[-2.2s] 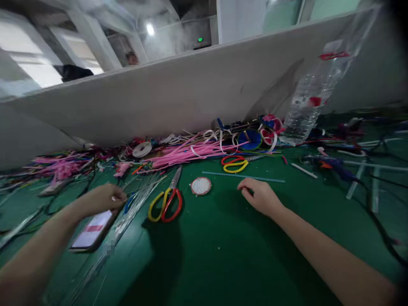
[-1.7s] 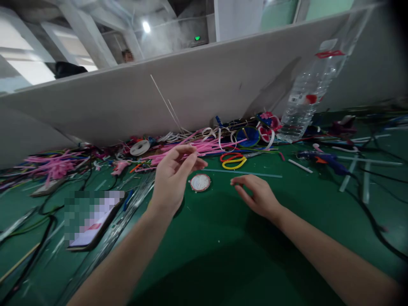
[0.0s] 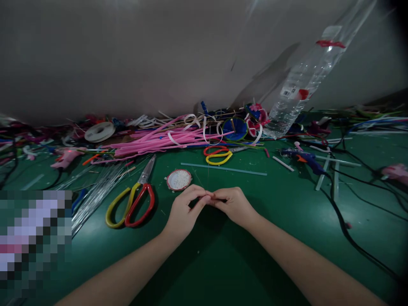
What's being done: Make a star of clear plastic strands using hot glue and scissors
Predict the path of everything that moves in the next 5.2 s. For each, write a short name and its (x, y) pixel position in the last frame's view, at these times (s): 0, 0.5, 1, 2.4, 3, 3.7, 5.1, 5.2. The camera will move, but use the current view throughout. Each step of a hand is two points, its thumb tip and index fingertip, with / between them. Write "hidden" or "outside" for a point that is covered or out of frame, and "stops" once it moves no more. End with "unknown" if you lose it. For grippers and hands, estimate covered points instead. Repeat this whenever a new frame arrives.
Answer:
small scissors with red and yellow handles: (224, 153) (224, 153) (224, 153) (224, 153) (224, 153) (224, 153) (190, 133) (182, 136)
small bunch of clear plastic strands: (211, 196) (206, 193) (211, 188) (210, 192) (207, 186) (208, 181) (272, 154) (274, 153)
left hand: (207, 196)/(212, 197) (206, 198)/(210, 201) (205, 196)/(211, 193) (206, 199)/(209, 200) (206, 198)/(207, 199) (206, 202)/(208, 197) (183, 139)/(192, 152) (176, 142)/(191, 154)
right hand: (207, 202)/(209, 210) (207, 204)/(206, 212) (210, 199)/(207, 203) (209, 203)/(211, 208) (210, 203)/(210, 206) (210, 202)/(211, 206) (220, 193)/(218, 193) (220, 193)/(218, 193)

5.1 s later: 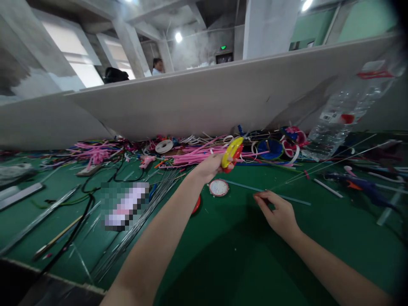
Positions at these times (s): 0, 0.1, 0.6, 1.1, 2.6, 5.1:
small scissors with red and yellow handles: (233, 151) (228, 153) (214, 151) (252, 171) (182, 161) (150, 174)
small bunch of clear plastic strands: (306, 173) (308, 172) (248, 172) hidden (242, 180) (241, 184)
left hand: (231, 156)/(236, 165) (227, 157)/(236, 166) (226, 159)/(228, 156) (248, 185)/(240, 171) (166, 155)/(186, 160) (161, 188)/(156, 195)
right hand: (258, 200)/(255, 200) (257, 200)/(255, 200) (257, 202)/(259, 208) (257, 202)/(252, 199) (253, 205)/(246, 205) (250, 207)/(245, 208)

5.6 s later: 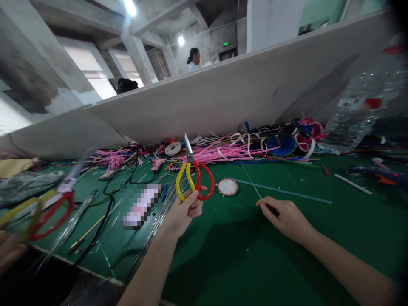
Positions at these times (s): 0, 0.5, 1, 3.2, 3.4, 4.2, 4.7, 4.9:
small scissors with red and yellow handles: (193, 173) (201, 175) (198, 177) hidden (75, 218) stops
left hand: (199, 192)/(204, 191) (201, 194)/(203, 187) (182, 187)/(185, 189) unknown
right hand: (262, 207)/(257, 208) (262, 207)/(257, 209) (262, 207)/(257, 209) (262, 208)/(256, 209) (261, 208)/(255, 208) (263, 205)/(259, 205) (267, 200)/(272, 203) (269, 201)/(272, 205)

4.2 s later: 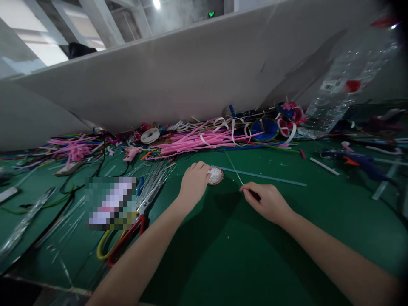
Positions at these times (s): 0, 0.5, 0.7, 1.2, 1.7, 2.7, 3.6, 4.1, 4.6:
small bunch of clear plastic strands: (235, 169) (236, 170) (236, 170) (233, 182) (235, 175) (228, 174) (227, 171) stops
left hand: (210, 173)/(212, 172) (206, 174)/(208, 174) (213, 177)/(216, 178) (237, 191)/(241, 192) (236, 191)/(239, 193) (195, 164)/(199, 162) (190, 164)/(186, 164) stops
right hand: (246, 193)/(241, 193) (249, 187)/(254, 190) (251, 187)/(254, 192) (240, 194)/(238, 196) (238, 197)/(236, 199) (252, 184)/(248, 185) (262, 168)/(260, 170) stops

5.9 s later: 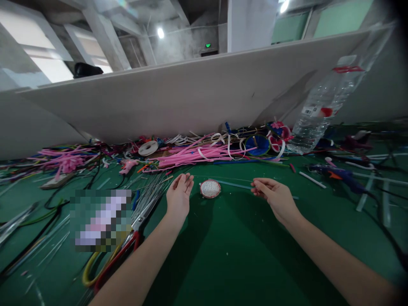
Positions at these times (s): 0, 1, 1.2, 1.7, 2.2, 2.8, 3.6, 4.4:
small bunch of clear plastic strands: (224, 178) (247, 184) (243, 183) (222, 184) (228, 184) (227, 187) (237, 257) (231, 247)
left hand: (186, 177)/(184, 176) (245, 169)/(248, 163) (243, 168)/(244, 164) (186, 178)/(184, 177) (195, 189)/(192, 188) (188, 191)/(188, 192) (230, 213)/(230, 216) (219, 201)/(222, 207)
right hand: (256, 183)/(254, 181) (239, 215)/(237, 213) (238, 217)/(235, 216) (252, 191)/(248, 188) (265, 181)/(263, 180) (265, 182)/(263, 182) (234, 216)/(231, 214) (234, 219)/(220, 219)

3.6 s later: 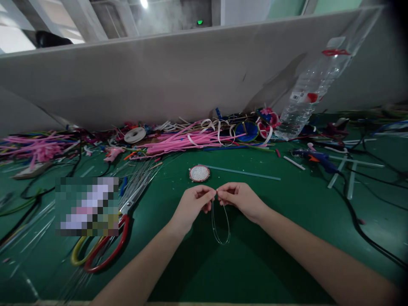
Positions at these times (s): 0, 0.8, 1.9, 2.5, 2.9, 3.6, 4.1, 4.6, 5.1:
small bunch of clear plastic strands: (221, 229) (216, 221) (213, 199) (213, 199) (215, 202) (219, 199) (210, 188) stops
left hand: (216, 193)/(216, 196) (206, 181)/(208, 188) (203, 183)/(209, 180) (202, 185)/(204, 180) (203, 187)/(204, 182) (210, 190)/(212, 186) (207, 188)/(208, 183) (204, 188)/(206, 184) (205, 189)/(205, 184)
right hand: (219, 194)/(217, 194) (218, 196)/(207, 198) (217, 221)/(209, 219) (220, 192)/(211, 189) (221, 193)/(216, 190) (223, 197)/(219, 188) (217, 187)/(212, 185) (215, 185)/(213, 182) (214, 187)/(212, 186)

